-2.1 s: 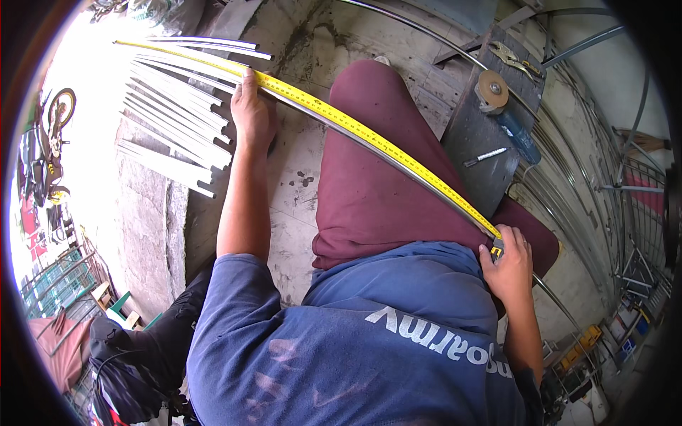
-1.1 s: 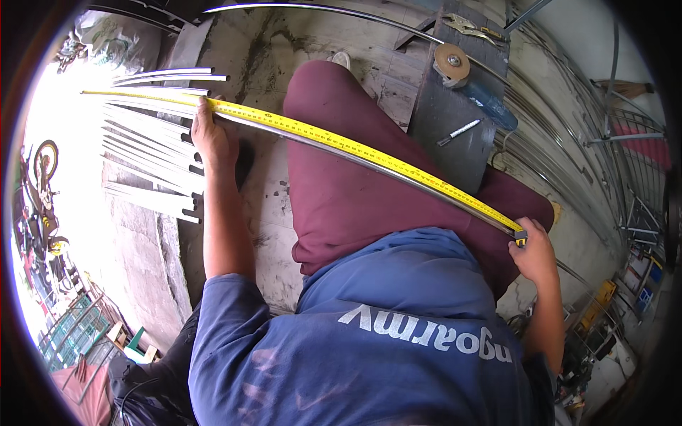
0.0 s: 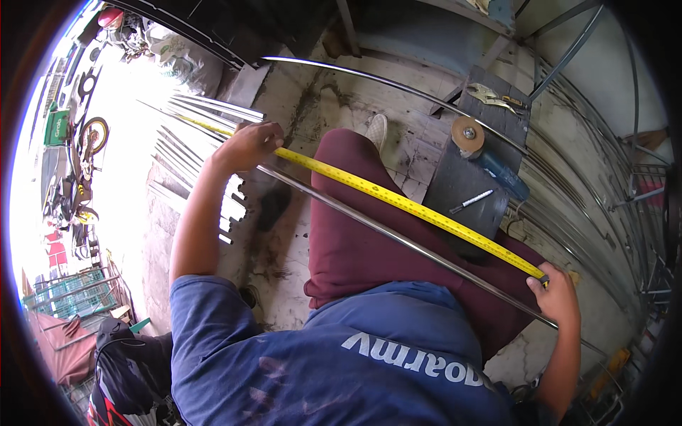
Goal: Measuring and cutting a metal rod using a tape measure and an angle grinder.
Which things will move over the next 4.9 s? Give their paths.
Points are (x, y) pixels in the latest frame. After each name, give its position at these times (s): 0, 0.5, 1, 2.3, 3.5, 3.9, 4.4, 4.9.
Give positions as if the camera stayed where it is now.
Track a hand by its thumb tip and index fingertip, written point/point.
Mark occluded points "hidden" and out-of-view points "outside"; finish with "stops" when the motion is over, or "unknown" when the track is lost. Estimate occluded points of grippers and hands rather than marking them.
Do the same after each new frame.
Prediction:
yellow tape measure: (389, 197) (467, 199) (564, 221) (392, 136) (452, 204) (485, 230) (461, 213) (452, 213)
shorter steel rod: (400, 85) (413, 92) (407, 73) (402, 174) (450, 223) (478, 240) (458, 224) (421, 206)
left hand: (280, 143)/(278, 140) (338, 60)/(339, 53) (402, 78)/(393, 71) (446, 221)/(443, 207) (415, 212)/(429, 199) (392, 201)/(416, 188) (430, 223)/(462, 178) (418, 215)/(427, 195)
right hand: (535, 283)/(541, 270) (548, 259)/(550, 257) (582, 329)/(582, 331) (495, 198)/(499, 196) (543, 270)/(542, 269) (560, 297)/(557, 297) (561, 297)/(561, 297) (554, 290)/(555, 289)

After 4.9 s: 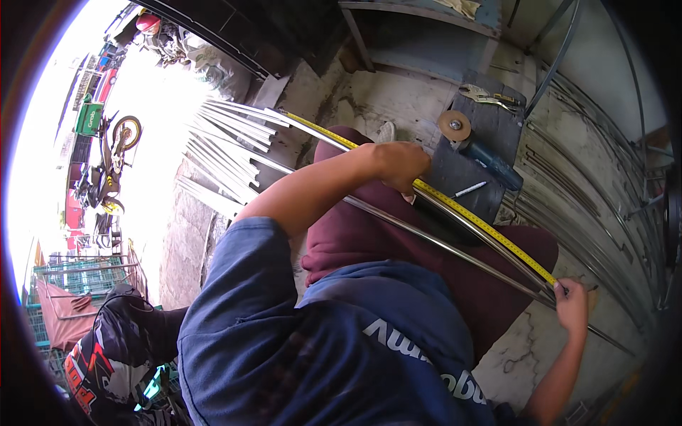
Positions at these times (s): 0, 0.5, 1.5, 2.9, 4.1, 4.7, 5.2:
yellow tape measure: (442, 199) (428, 198) (423, 190) (479, 235) (441, 177) (460, 109) (592, 160)
shorter steel rod: (410, 190) (394, 187) (389, 186) (437, 226) (411, 192) (408, 173) (340, 135)
left hand: (407, 197)/(417, 181) (387, 189)/(392, 174) (385, 185)/(391, 167) (326, 169)/(336, 153) (395, 171)/(399, 137) (405, 186)/(400, 175) (255, 114)/(255, 101)
right hand: (558, 284)/(559, 285) (533, 267)/(534, 267) (537, 261)/(538, 261) (553, 285)/(552, 289) (546, 285)/(568, 250) (561, 274)/(581, 240) (576, 251)/(590, 220)

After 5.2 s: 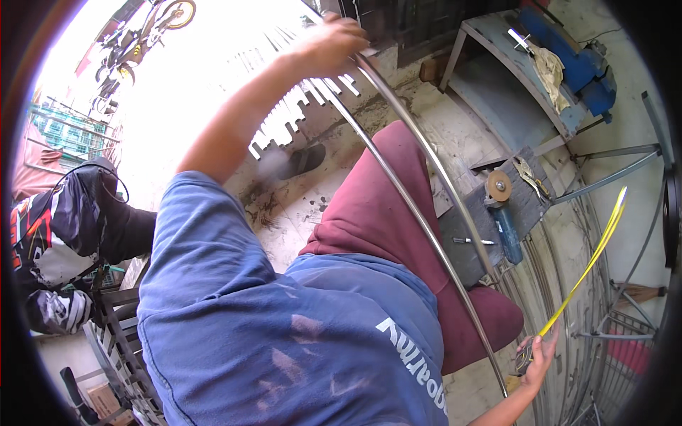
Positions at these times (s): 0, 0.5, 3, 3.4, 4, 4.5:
yellow tape measure: (584, 277) (527, 348) (468, 340) (440, 293) (435, 190) (434, 183)
shorter steel rod: (418, 136) (259, 156) hidden hidden hidden hidden
left hand: (353, 66)/(359, 55) (192, 77)/(204, 62) (325, 93)/(348, 78) (427, 302)/(444, 281) outside/(292, 0) (390, 103)/(396, 113)
right hand: (538, 336)/(556, 319) (537, 323)/(554, 309) (457, 331)/(491, 313) (405, 297)/(485, 258) (496, 345)/(495, 350) (483, 321)/(483, 324)

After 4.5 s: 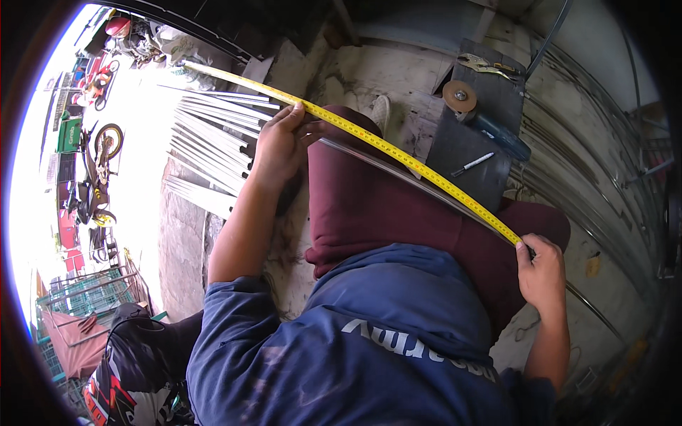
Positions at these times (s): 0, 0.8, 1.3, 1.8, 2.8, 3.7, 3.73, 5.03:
yellow tape measure: (384, 146) (348, 124) (336, 120) (335, 118) (340, 135) (388, 179) (386, 178) (431, 191)
long steel rod: (405, 178) (405, 178) (405, 178) (405, 178) (389, 163) (428, 205) (433, 206) (433, 205)
left hand: (295, 104)/(310, 107) (228, 80)/(227, 90) (224, 84)/(224, 88) (223, 84)/(223, 89) (222, 90)/(215, 96) (245, 120)/(246, 115) (240, 124)/(242, 117) (314, 142)/(310, 136)
right hand: (523, 244)/(525, 246) (509, 216)/(508, 210) (472, 181)/(473, 179) (473, 178)/(475, 176) (467, 191)/(469, 193) (492, 228)/(491, 230) (487, 226)/(487, 228) (548, 255)/(550, 251)

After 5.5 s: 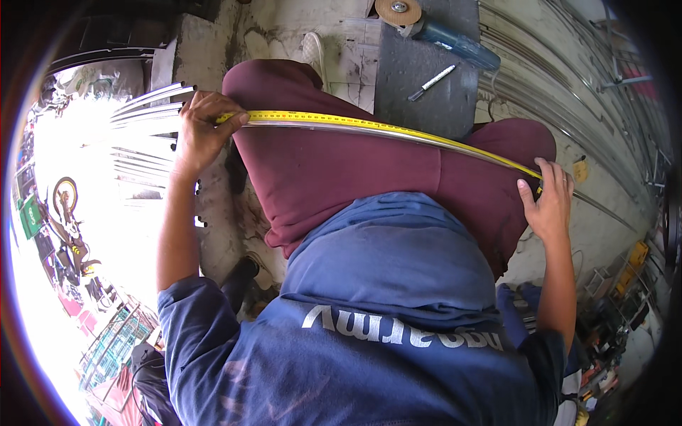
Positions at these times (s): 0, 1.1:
right hand: (523, 180)/(538, 157) (535, 192)/(560, 164)

